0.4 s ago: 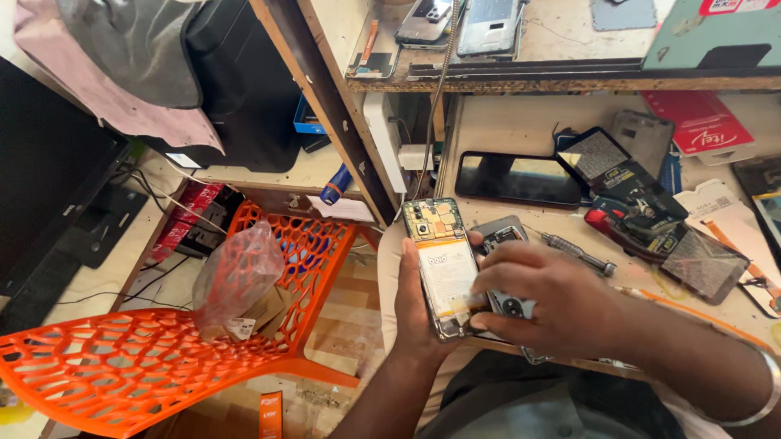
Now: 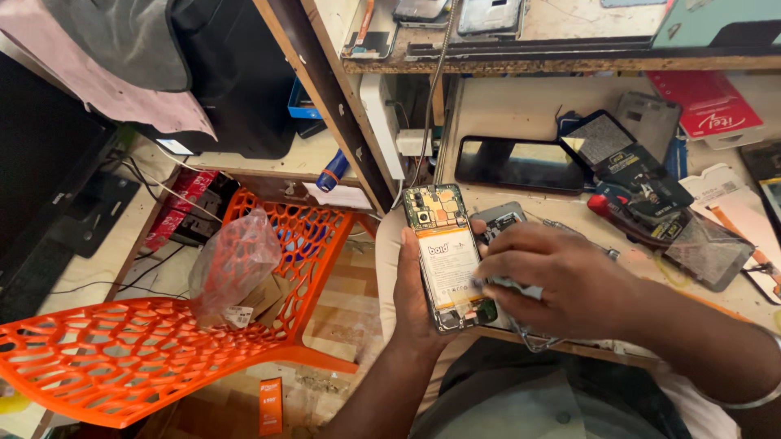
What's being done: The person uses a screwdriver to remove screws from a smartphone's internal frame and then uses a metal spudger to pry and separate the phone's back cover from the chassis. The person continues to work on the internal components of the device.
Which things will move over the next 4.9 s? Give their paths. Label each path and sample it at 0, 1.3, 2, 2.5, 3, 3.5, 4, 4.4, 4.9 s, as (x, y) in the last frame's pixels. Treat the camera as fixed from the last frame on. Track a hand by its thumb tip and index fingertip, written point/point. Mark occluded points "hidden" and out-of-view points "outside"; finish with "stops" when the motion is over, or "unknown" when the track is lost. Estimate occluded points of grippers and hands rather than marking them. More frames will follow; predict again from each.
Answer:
opened smartphone chassis: (448, 257) (459, 280) (433, 264) (447, 261) (448, 262) (446, 264) (446, 264) (449, 261) (455, 266)
white phone battery with orange edges: (450, 266) (462, 298) (437, 276) (452, 272) (451, 274) (450, 277) (451, 277) (451, 274) (460, 280)
metal spudger: hidden hidden (587, 290) (615, 297) (671, 311) (604, 333) (591, 343) (588, 291) (596, 289)
left hand: (398, 233)/(462, 218) (419, 259)/(469, 239) (381, 240)/(437, 210) (396, 237)/(456, 209) (393, 238)/(457, 208) (390, 241)/(454, 210) (391, 244)/(456, 213) (393, 236)/(468, 217) (399, 244)/(484, 230)
right hand: (493, 298)/(482, 276) (486, 270)/(483, 249) (626, 320)/(633, 303) (653, 336)/(656, 305) (586, 327)/(586, 309) (525, 324)/(526, 309) (516, 322)/(513, 307) (517, 297)/(511, 289) (518, 279)/(517, 275)

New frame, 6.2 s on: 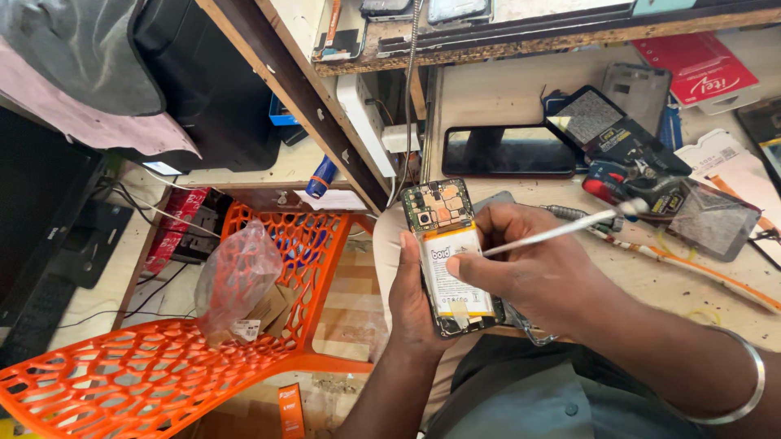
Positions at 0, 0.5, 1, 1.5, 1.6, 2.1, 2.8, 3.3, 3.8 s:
opened smartphone chassis: (450, 257) (458, 255) (470, 252) (479, 248) (479, 245) (486, 243) (488, 235) (484, 229) (495, 242)
white phone battery with orange edges: (458, 271) (466, 265) (483, 261) (492, 242) (493, 242) (495, 243) (504, 241) (508, 246) (527, 267)
metal spudger: (555, 232) (566, 227) (573, 210) (582, 187) (582, 185) (584, 184) (596, 185) (602, 199) (658, 251)
left hand: (399, 234)/(459, 213) (405, 233)/(466, 213) (415, 237)/(476, 213) (474, 297)/(453, 192) (474, 298)/(453, 192) (485, 293)/(462, 199) (493, 296)/(484, 203) (500, 290)/(488, 204) (516, 299)/(518, 218)
right hand: (452, 265)/(464, 253) (467, 253)/(464, 244) (490, 244)/(481, 247) (497, 219)/(493, 224) (496, 220)/(493, 224) (502, 223)/(493, 228) (515, 223)/(503, 215) (523, 238)/(520, 234) (556, 278)/(535, 249)

